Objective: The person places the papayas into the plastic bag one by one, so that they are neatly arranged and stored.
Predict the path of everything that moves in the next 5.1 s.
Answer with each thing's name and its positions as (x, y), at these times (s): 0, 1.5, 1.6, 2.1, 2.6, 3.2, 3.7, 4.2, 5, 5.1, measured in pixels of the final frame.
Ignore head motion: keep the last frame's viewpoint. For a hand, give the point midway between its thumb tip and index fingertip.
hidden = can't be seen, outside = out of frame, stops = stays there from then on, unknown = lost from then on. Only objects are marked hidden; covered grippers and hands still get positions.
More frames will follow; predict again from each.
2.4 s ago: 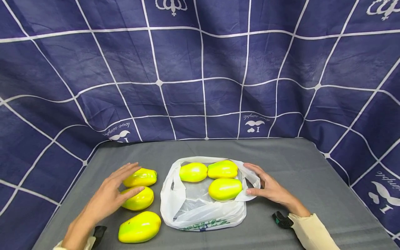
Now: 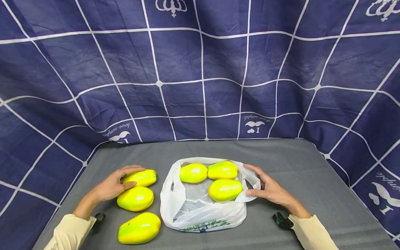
yellow papaya: (141, 178) (155, 166) (158, 166) (175, 169) (192, 177) (194, 186) (192, 188) stops
left hand: (136, 178) (151, 167) (154, 167) (171, 170) (190, 179) (192, 187) (191, 191) stops

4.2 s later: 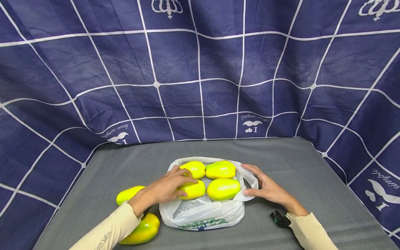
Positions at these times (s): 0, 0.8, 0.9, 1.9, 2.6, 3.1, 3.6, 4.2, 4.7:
left hand: (190, 192) (189, 190) (188, 190) (157, 182) (143, 199) (140, 198) (142, 195) stops

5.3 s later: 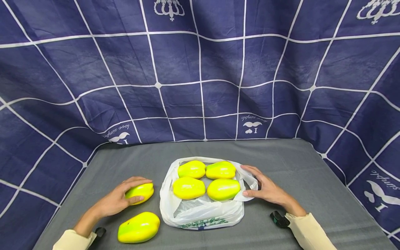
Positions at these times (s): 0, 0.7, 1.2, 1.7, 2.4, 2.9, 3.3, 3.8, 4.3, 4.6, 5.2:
yellow papaya: (139, 192) (140, 181) (152, 176) (173, 181) (192, 187) (200, 196) (198, 201) (192, 204) (187, 205) stops
left hand: (144, 192) (145, 180) (158, 175) (179, 181) (198, 187) (205, 196) (203, 201) (199, 206) (193, 205) stops

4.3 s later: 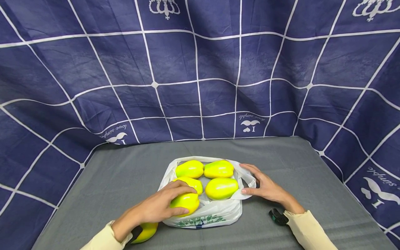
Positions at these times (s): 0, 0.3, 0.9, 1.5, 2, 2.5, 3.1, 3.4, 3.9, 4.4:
left hand: (191, 205) (189, 204) (189, 206) (188, 208) (187, 210) (186, 210) (184, 211) (183, 210) (181, 210) (174, 206)

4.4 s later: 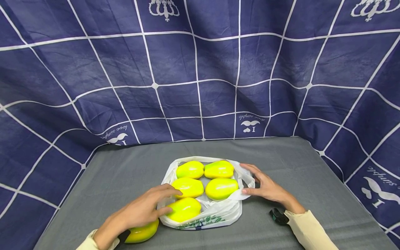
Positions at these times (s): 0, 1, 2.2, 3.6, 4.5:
yellow papaya with a green patch: (142, 231) (137, 227) (136, 228) (187, 183) (206, 190)
left hand: (174, 206) (140, 220) (139, 225) (187, 179) (205, 186)

